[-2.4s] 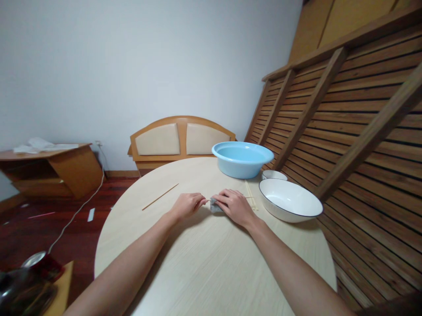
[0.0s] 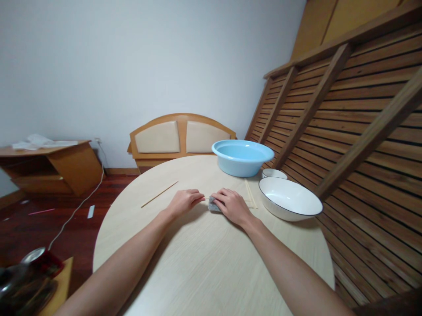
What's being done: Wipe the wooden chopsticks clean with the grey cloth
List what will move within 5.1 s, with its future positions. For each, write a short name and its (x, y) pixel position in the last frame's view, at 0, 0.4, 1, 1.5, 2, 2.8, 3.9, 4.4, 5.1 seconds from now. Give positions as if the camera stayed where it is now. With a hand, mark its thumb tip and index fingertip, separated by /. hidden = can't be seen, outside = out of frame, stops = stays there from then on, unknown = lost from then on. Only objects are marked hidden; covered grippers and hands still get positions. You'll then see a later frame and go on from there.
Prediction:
grey cloth: (214, 205) (218, 202) (217, 203) (215, 204) (221, 201) (222, 200) (223, 198) (217, 202) (224, 198)
wooden chopstick: (224, 199) (214, 197) (214, 197) (224, 199) (213, 195) (213, 194) (212, 191) (220, 197) (212, 191)
left hand: (204, 200)/(203, 202) (199, 197)/(198, 198) (198, 197)/(200, 195) (201, 198)/(203, 197) (196, 196)/(196, 196) (195, 195)/(194, 198) (196, 189)/(197, 189) (204, 196)/(203, 198) (193, 188)/(192, 196)
right hand: (214, 201)/(210, 199) (218, 198)/(214, 197) (218, 198)/(214, 197) (216, 200)/(212, 198) (222, 197)/(218, 196) (223, 196)/(219, 195) (225, 194)/(221, 192) (217, 199)/(214, 197) (225, 193)/(221, 192)

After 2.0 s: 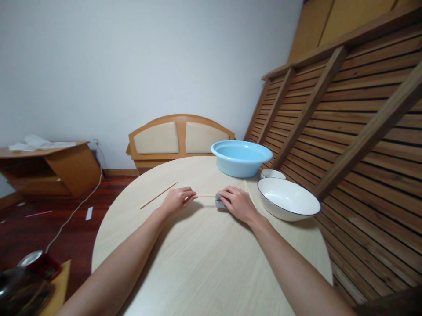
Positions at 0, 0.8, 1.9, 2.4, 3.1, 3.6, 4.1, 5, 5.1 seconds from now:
wooden chopstick: (212, 196) (212, 195) (211, 192) (219, 198) (212, 192) (208, 190) (214, 197) (205, 188) (204, 188)
left hand: (195, 197)/(196, 197) (195, 195)/(193, 199) (195, 190)/(196, 190) (203, 196)/(202, 199) (193, 189)/(192, 196) (189, 183)/(183, 196) (201, 190)/(196, 205) (185, 181)/(181, 194) (183, 180)/(180, 194)

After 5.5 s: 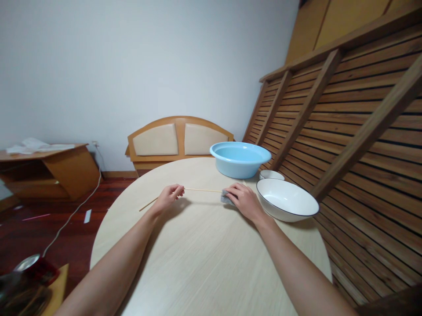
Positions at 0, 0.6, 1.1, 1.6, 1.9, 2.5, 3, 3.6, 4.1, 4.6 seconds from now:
grey cloth: (226, 197) (236, 216) (234, 207) (236, 196) (219, 198) (213, 206) (217, 207) (215, 221) stops
wooden chopstick: (206, 190) (212, 200) (208, 193) (199, 182) (207, 196) (208, 198) (179, 185) (204, 180) (223, 183) (230, 187)
left hand: (185, 186)/(183, 195) (196, 192)/(192, 203) (188, 187)/(186, 197) (178, 182)/(178, 192) (192, 190)/(190, 199) (195, 188)/(193, 201) (163, 178)/(164, 190) (186, 183)/(189, 191) (211, 205)/(209, 210) (176, 192)/(175, 189)
right hand: (227, 193)/(224, 192) (225, 193)/(221, 195) (235, 199)/(233, 198) (237, 191)/(235, 190) (223, 196)/(221, 194) (215, 201)/(213, 199) (217, 207)/(213, 197) (215, 194)/(210, 193) (219, 188)/(216, 192) (234, 196)/(231, 195)

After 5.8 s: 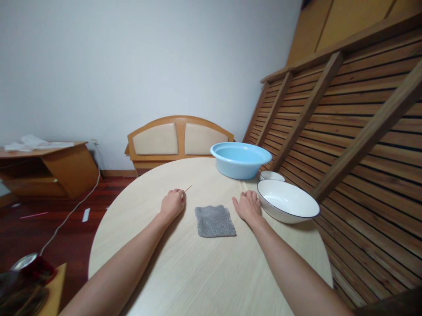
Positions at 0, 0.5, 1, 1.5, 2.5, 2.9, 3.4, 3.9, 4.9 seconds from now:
grey cloth: (215, 221) (215, 221) (214, 223) (215, 220) (221, 214) (216, 206) (213, 202) (211, 206) (215, 202)
wooden chopstick: (175, 199) (175, 198) (185, 197) (200, 200) (206, 203) (207, 203) (209, 203) (215, 202) (225, 200)
left hand: (183, 196)/(184, 196) (179, 195)/(179, 197) (182, 196)/(183, 198) (190, 199)/(190, 201) (210, 208)/(206, 210) (208, 202)/(202, 208) (207, 198)/(203, 195) (208, 197)/(207, 202) (204, 198)/(203, 202)
right hand: (234, 197)/(242, 196) (235, 197)/(246, 194) (209, 214)/(208, 207) (212, 212)/(213, 208) (218, 204)/(216, 191) (219, 203)/(215, 195) (218, 204)/(214, 199) (214, 207)/(211, 200) (216, 203)/(213, 199)

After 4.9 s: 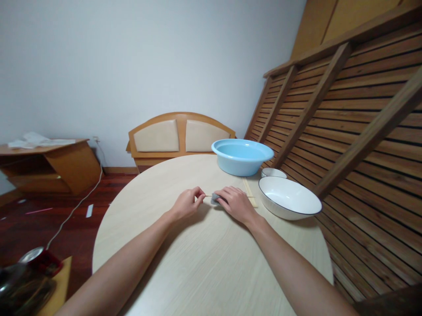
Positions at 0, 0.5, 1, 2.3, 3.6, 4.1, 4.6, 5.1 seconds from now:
wooden chopstick: (227, 197) (229, 198) (229, 199) (228, 197) (227, 196) (225, 195) (214, 193) (226, 195)

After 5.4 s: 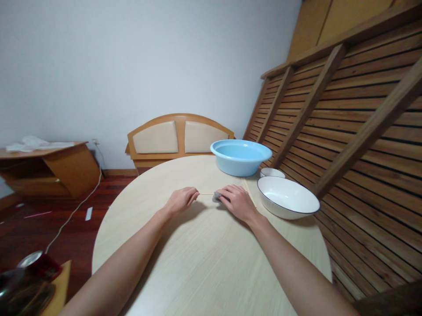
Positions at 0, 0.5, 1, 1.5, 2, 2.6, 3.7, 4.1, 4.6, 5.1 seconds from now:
grey cloth: (218, 196) (217, 196) (217, 196) (217, 196) (219, 195) (214, 197) (220, 195) (210, 201) (219, 195) (224, 193)
wooden chopstick: (214, 194) (214, 194) (215, 194) (215, 194) (214, 192) (226, 195) (213, 193) (225, 200) (213, 193) (208, 191)
left hand: (199, 194)/(196, 200) (200, 191)/(196, 207) (202, 195)/(201, 195) (200, 192)/(199, 200) (198, 193)/(199, 193) (205, 195)/(204, 201) (195, 189)/(193, 201) (205, 198)/(202, 205) (195, 191)/(193, 195) (187, 186)/(186, 198)
right hand: (219, 197)/(216, 195) (218, 198)/(216, 195) (218, 197)/(216, 195) (218, 197)/(216, 194) (221, 196)/(219, 194) (216, 199)/(213, 196) (223, 195)/(220, 193) (213, 203)/(210, 199) (221, 196)/(219, 194) (225, 195)/(222, 192)

